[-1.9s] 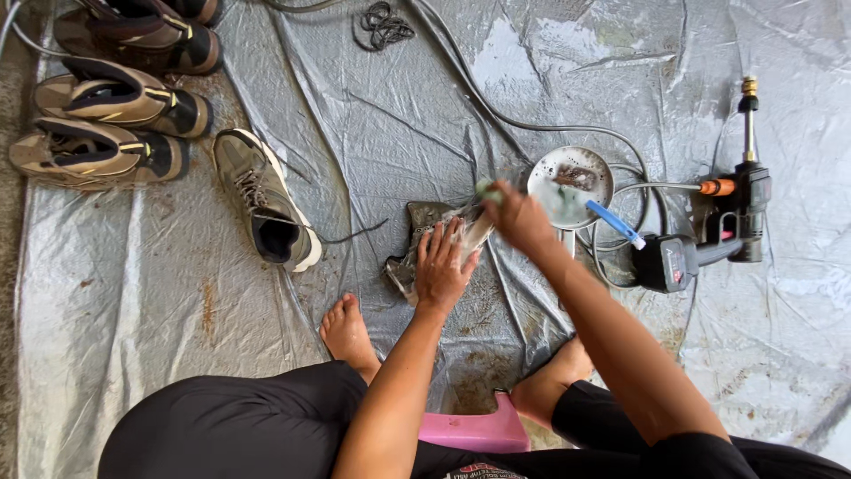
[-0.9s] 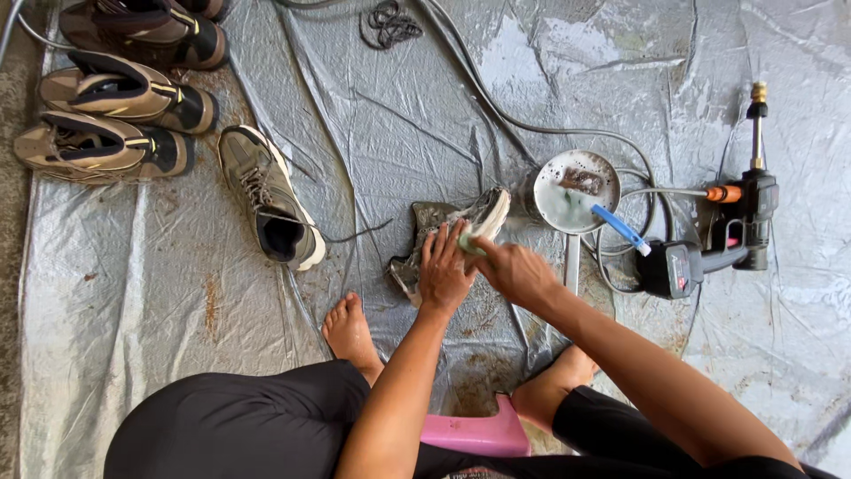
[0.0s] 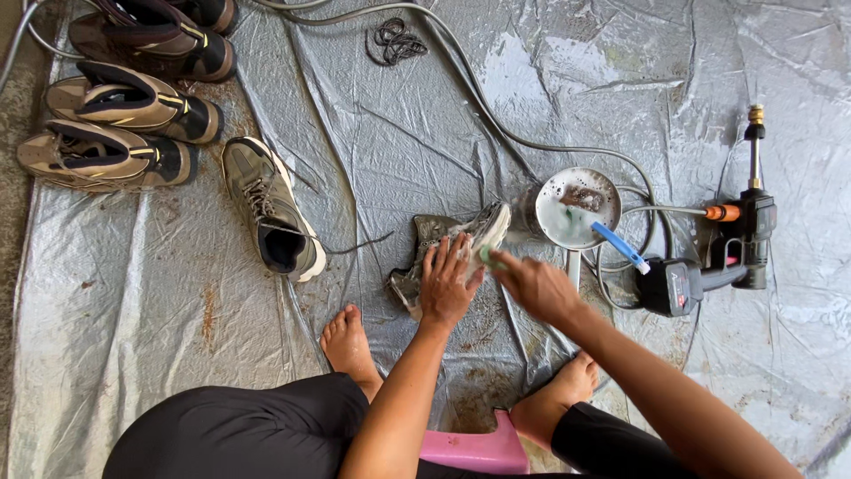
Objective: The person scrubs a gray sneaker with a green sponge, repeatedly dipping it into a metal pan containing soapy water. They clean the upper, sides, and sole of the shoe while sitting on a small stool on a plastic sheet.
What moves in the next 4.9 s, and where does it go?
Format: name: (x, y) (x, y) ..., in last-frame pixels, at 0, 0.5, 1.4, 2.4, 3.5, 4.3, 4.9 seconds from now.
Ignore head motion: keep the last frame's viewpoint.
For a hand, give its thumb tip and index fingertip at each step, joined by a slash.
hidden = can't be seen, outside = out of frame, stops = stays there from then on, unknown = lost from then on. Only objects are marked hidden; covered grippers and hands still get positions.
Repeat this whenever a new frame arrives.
soapy gray sneaker with white sole: (445, 257) (446, 255) (447, 255) (447, 256) (463, 262) (456, 271) (459, 257)
green scrubbing sponge: (492, 258) (496, 238) (507, 237) (486, 217) (527, 257) (500, 236) (480, 228)
left hand: (484, 266)/(470, 238) (483, 265)/(469, 237) (485, 265)/(470, 238) (486, 266)/(465, 237) (509, 258)/(497, 195) (439, 285)/(413, 295) (436, 258)/(417, 261)
right hand: (499, 274)/(495, 263) (499, 255)/(497, 243) (501, 253)/(513, 232) (493, 236)/(496, 229) (523, 267)/(530, 256) (492, 247)/(502, 232) (475, 249)/(481, 241)

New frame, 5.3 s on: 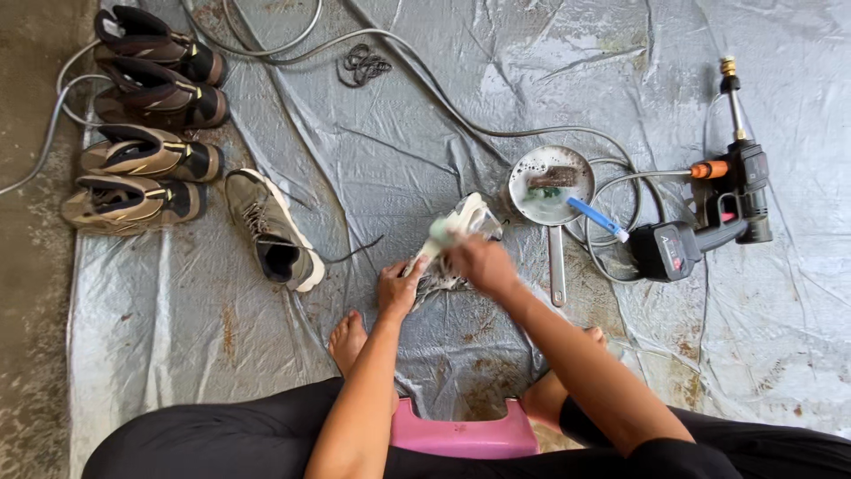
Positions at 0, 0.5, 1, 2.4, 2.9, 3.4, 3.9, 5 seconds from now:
green scrubbing sponge: (445, 234) (441, 227) (471, 197) (431, 251) (488, 212) (496, 214) (457, 206) (460, 205)
left hand: (426, 260)/(412, 262) (418, 249)/(413, 269) (427, 253)/(413, 261) (409, 257)/(406, 288) (421, 261)/(412, 287) (421, 258)/(411, 282) stops
right hand: (447, 252)/(451, 244) (451, 249)/(449, 234) (462, 214)/(466, 196) (434, 267)/(431, 251) (477, 223)/(483, 215) (482, 218)/(488, 216) (456, 228)/(465, 214) (453, 215)/(459, 202)

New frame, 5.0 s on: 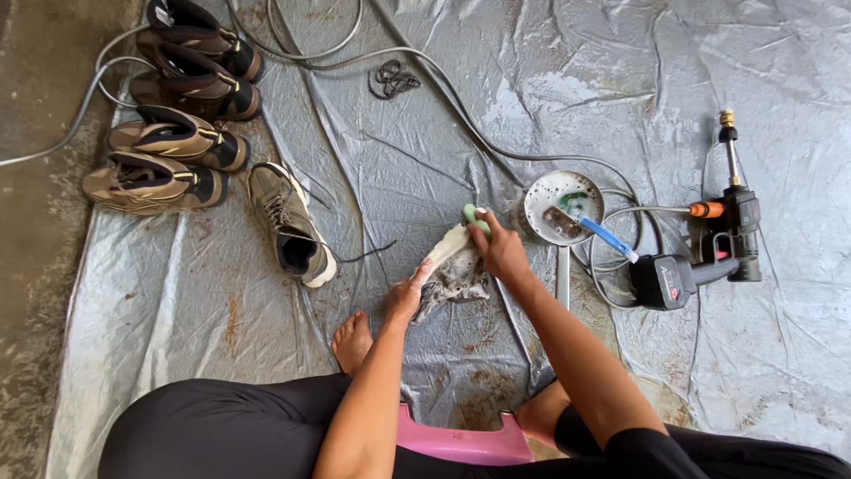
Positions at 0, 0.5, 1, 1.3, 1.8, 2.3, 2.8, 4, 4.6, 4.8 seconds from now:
green scrubbing sponge: (476, 218) (492, 211) (497, 206) (460, 230) (488, 210) (498, 210) (498, 210) (470, 236) (457, 242) (497, 215)
left hand: (433, 261)/(420, 287) (435, 264)/(421, 283) (433, 258)/(426, 282) (423, 265)/(418, 278) (435, 265)/(420, 280) (434, 264)/(422, 283) (431, 256)/(420, 285) (431, 258)/(415, 262) (432, 260)/(425, 257) (432, 260)/(423, 256)
right hand: (469, 228)/(475, 216) (487, 231)/(487, 224) (483, 216)/(491, 207) (462, 249)/(471, 237) (480, 227)/(481, 215) (481, 218)/(492, 214) (482, 220)/(492, 213) (459, 247)/(472, 235) (458, 267)/(460, 255) (487, 222)/(490, 217)

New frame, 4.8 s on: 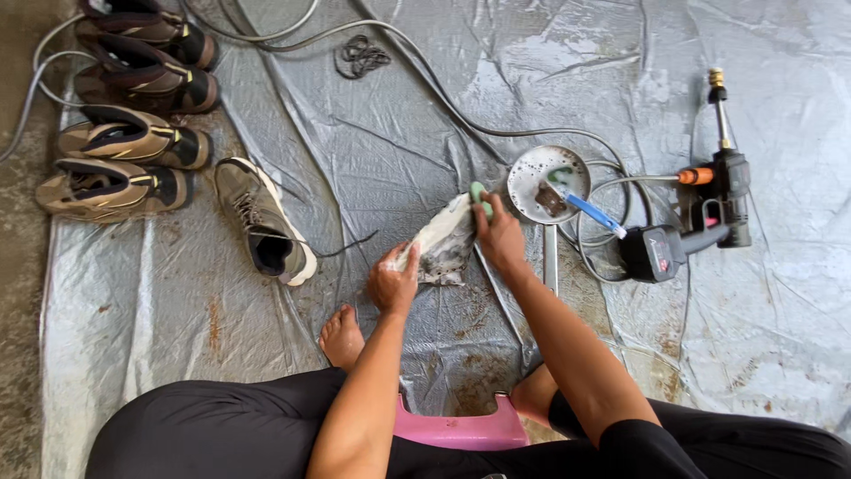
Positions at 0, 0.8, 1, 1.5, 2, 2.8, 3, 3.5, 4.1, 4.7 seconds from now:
green scrubbing sponge: (481, 200) (478, 199) (486, 211) (432, 225) (505, 186) (486, 204) (423, 238) (390, 268) (480, 204) (422, 239)
left hand: (416, 250)/(407, 246) (418, 248)/(406, 245) (415, 245)/(405, 244) (410, 242)/(401, 244) (417, 246)/(407, 246) (415, 247)/(406, 245) (416, 250)/(407, 246) (407, 284)/(402, 273) (418, 280)/(397, 263) (415, 279)/(394, 262)
right hand: (471, 207)/(474, 202) (467, 209)/(471, 203) (474, 226)/(480, 215) (430, 244)/(434, 233) (487, 201)/(498, 178) (483, 214)/(485, 203) (425, 260)/(427, 240) (401, 296)/(405, 277) (461, 222)/(467, 210) (428, 263)/(433, 247)

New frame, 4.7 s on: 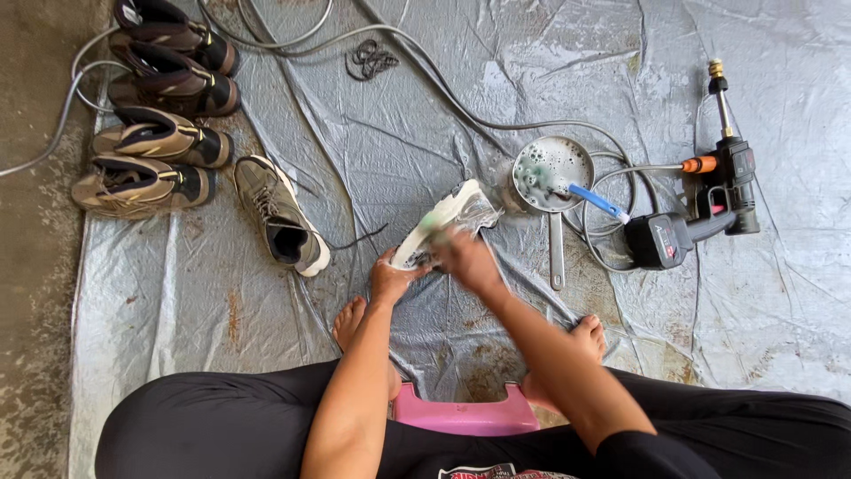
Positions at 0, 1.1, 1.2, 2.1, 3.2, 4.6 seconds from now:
soapy gray sneaker with white sole: (444, 232) (437, 230) (439, 230) (435, 234) (442, 209) (458, 235)
green scrubbing sponge: (432, 226) (454, 213) (446, 224) (497, 225) (520, 193) (432, 259)
left hand: (425, 269)/(404, 253) (449, 271)/(431, 279) (449, 268)/(428, 275) (436, 251)/(445, 216) (403, 194)/(420, 206) (421, 235)/(424, 249)
right hand: (438, 249)/(443, 234) (458, 230)/(454, 214) (451, 243)/(447, 224) (487, 244)/(498, 222) (504, 213)/(524, 193) (440, 275)/(432, 254)

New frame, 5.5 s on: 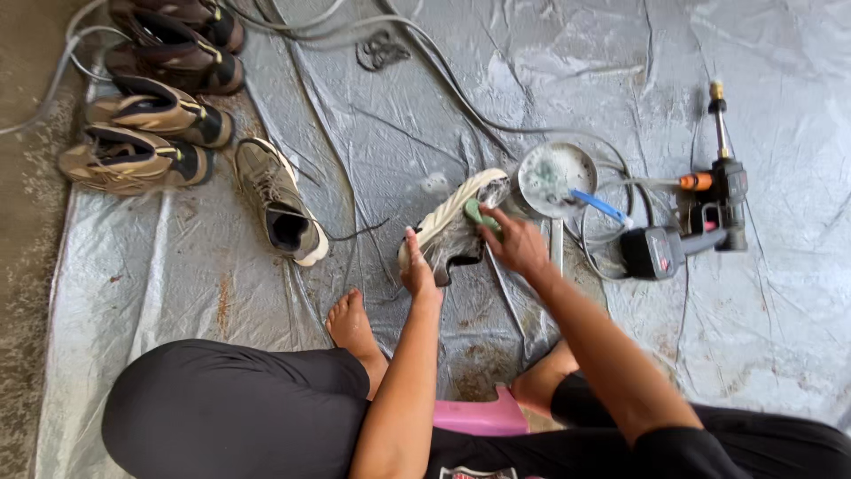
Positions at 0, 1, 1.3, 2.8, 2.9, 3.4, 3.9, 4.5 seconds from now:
green scrubbing sponge: (480, 214) (444, 248) (579, 179) (429, 252) (469, 203) (499, 187) (452, 210) (473, 206)
right hand: (479, 231)/(478, 212) (457, 262)/(457, 241) (572, 192)/(576, 180) (435, 264)/(431, 245) (472, 215)/(483, 205) (494, 200)/(502, 187) (446, 224)/(456, 216) (460, 216)/(471, 210)

